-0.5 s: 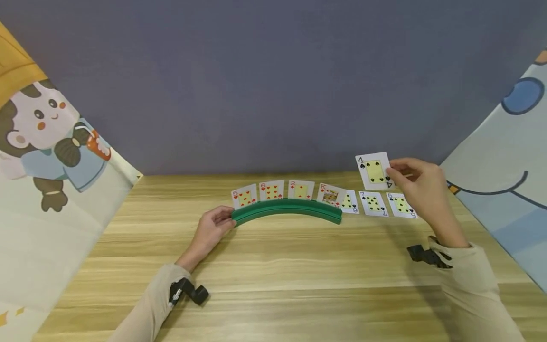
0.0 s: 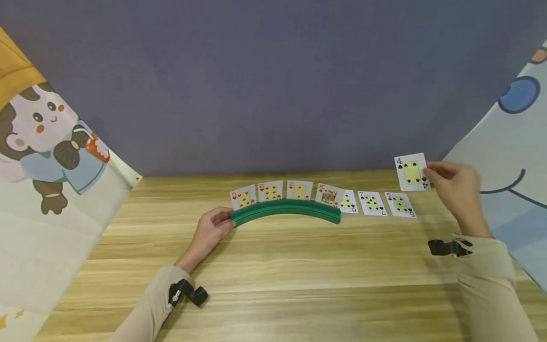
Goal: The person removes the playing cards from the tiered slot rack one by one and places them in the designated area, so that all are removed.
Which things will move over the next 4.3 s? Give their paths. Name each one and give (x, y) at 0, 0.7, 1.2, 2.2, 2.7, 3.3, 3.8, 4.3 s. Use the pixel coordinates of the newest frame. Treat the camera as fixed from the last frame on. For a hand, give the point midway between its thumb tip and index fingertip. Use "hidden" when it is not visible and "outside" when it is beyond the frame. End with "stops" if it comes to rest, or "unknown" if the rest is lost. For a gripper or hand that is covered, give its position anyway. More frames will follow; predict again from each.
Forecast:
four of spades card: (412, 172) (417, 198) (426, 207) (434, 210) stops
right hand: (433, 167) (435, 195) (445, 207) (456, 203) (437, 187) (392, 170) (355, 169) (328, 190)

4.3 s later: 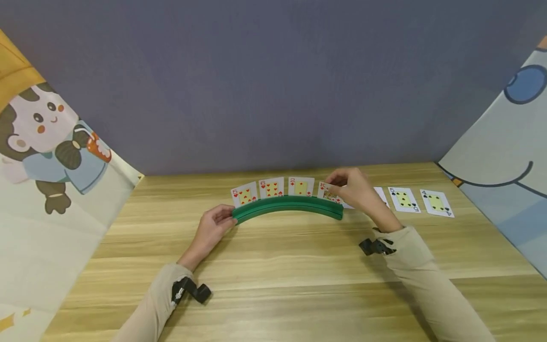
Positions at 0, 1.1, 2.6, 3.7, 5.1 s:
king of diamonds card: (330, 193) (332, 191) (352, 195) (364, 210) (357, 234)
right hand: (330, 186) (342, 191) (366, 198) (375, 206) (371, 238)

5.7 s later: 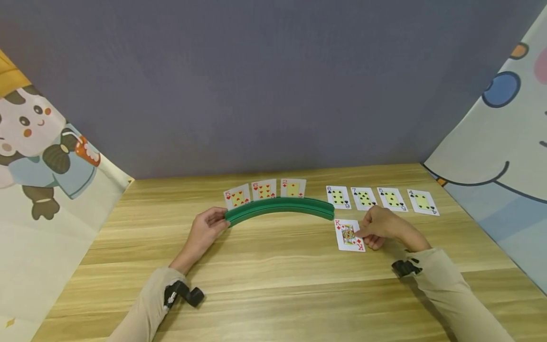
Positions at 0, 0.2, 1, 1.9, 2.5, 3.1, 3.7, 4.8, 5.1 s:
two of diamonds card: (292, 188) (292, 188) (292, 188) (292, 188) (293, 191) (301, 185) (328, 199) (375, 198) (377, 204)
right hand: (364, 239) (364, 238) (329, 210) (304, 192) (304, 195) (312, 190) (343, 204) (391, 203) (395, 209)

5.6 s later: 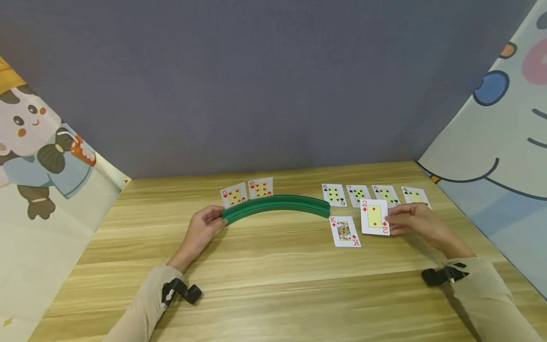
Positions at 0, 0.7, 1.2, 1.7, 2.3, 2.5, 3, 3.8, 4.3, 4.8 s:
two of diamonds card: (374, 217) (376, 223) (375, 227) (372, 229) stops
right hand: (392, 218) (391, 227) (391, 230) (391, 229) (378, 209) (369, 204) (330, 192) (283, 183) (276, 190) (272, 195)

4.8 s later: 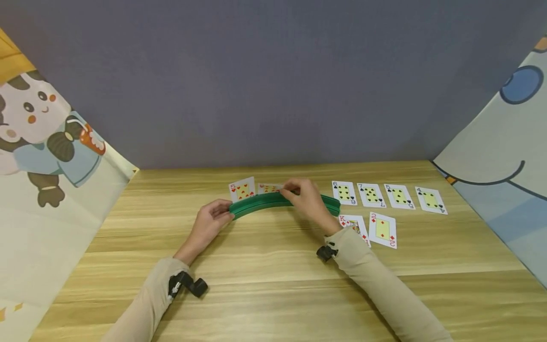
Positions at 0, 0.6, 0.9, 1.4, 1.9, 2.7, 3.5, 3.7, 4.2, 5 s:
six of hearts card: (271, 188) (279, 175) (280, 173) (288, 177) (317, 191) (368, 208) (414, 219) (419, 229) (418, 233) (421, 234)
right hand: (281, 192) (290, 182) (292, 180) (301, 178) (332, 193) (386, 209) (433, 219) (435, 226) (433, 235) (440, 231)

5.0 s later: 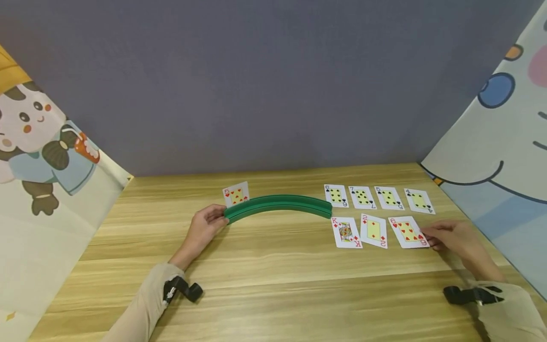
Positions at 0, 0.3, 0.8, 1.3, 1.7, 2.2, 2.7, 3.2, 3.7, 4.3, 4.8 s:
five of hearts card: (236, 195) (236, 195) (236, 195) (236, 195) (236, 195) (236, 195) (236, 195) (236, 195) (235, 198) (244, 184) (249, 181)
right hand: (428, 231) (430, 227) (411, 216) (372, 206) (332, 197) (287, 185) (261, 184) (253, 195) (244, 195) (254, 183) (259, 180)

